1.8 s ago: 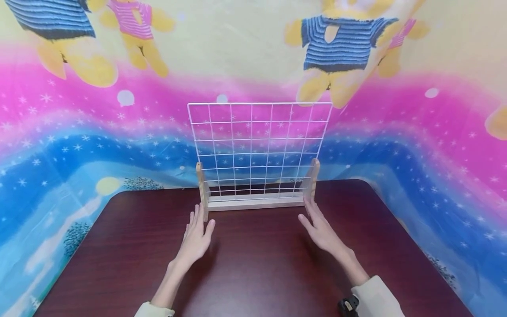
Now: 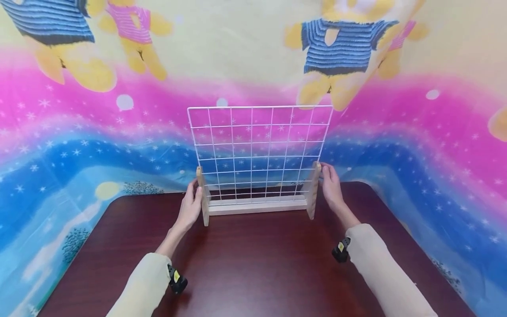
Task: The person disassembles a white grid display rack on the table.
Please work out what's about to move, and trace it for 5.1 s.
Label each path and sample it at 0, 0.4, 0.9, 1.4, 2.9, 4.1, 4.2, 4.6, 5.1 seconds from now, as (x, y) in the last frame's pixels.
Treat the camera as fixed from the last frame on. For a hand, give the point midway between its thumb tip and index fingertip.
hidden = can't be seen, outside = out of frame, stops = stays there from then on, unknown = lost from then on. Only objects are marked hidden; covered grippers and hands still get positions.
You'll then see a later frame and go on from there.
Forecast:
left hand: (201, 182) (203, 184) (204, 186) (204, 185) (203, 189) (225, 182) (226, 182) (228, 180) (228, 176)
right hand: (327, 164) (322, 158) (319, 156) (317, 160) (319, 164) stops

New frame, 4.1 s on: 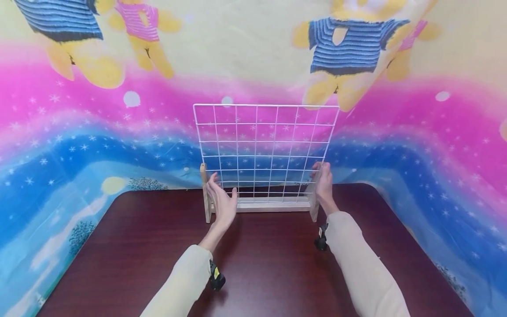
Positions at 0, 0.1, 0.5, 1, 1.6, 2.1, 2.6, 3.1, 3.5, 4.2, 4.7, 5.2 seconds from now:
left hand: (228, 180) (229, 181) (231, 178) (232, 174) stops

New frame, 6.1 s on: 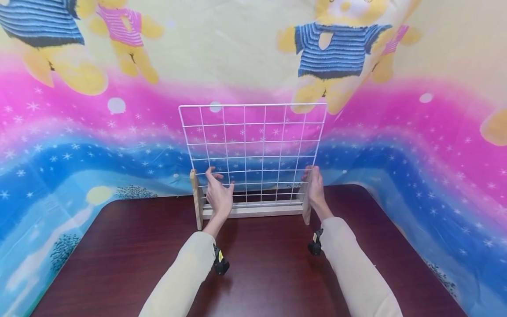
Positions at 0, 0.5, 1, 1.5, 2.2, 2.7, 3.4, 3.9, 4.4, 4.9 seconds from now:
white wire grid panel: (254, 163) (254, 162) (255, 159) (255, 156) (255, 154) (254, 153) (255, 149) (254, 147) stops
left hand: (225, 174) (225, 173) (225, 169) (226, 167) (225, 164) (226, 163) (226, 159) (226, 157) stops

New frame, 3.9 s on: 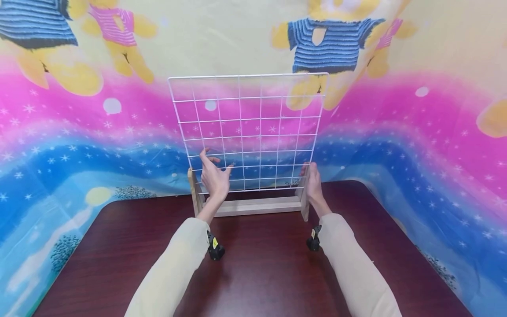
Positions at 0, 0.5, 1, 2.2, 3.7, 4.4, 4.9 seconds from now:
white wire grid panel: (251, 144) (250, 143) (250, 142) (251, 139) (250, 134) (250, 126) (252, 124)
left hand: (223, 155) (222, 154) (221, 154) (221, 150) (220, 146) (219, 139) (220, 137)

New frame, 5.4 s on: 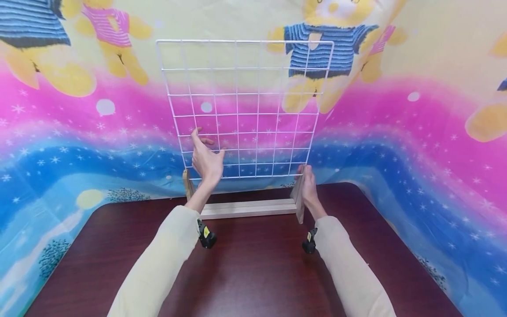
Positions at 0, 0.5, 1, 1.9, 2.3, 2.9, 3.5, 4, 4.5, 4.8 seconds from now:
white wire grid panel: (247, 123) (247, 121) (246, 118) (245, 113) (247, 112) (231, 118) (220, 134) (208, 145) (204, 157) (203, 166)
wooden rack base stand: (247, 209) (248, 209) (248, 209) (247, 210) (247, 209) (247, 210) (248, 213) (251, 217) (252, 222) (254, 225)
left hand: (215, 135) (214, 134) (214, 130) (212, 125) (211, 124) (198, 132) (188, 147) (178, 157) (173, 168) (171, 175)
right hand: (306, 169) (306, 169) (306, 167) (306, 169) (306, 169) (306, 169) (308, 176) (313, 184) (316, 196) (320, 207)

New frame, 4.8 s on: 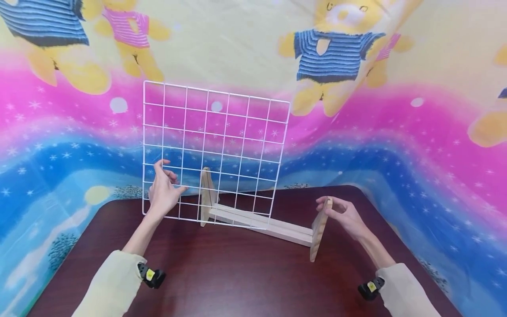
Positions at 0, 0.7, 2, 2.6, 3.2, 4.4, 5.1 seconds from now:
white wire grid panel: (211, 165) (206, 177) (208, 196) (220, 201) (228, 206) (235, 222) (244, 234)
wooden rack base stand: (259, 224) (268, 231) (286, 237) (299, 239) (300, 238) (318, 245) (320, 244)
left hand: (180, 173) (171, 186) (174, 205) (184, 207) (192, 213) (206, 225) (215, 230)
right hand: (324, 207) (335, 228) (358, 252) (371, 259) (372, 260) (387, 270) (392, 271)

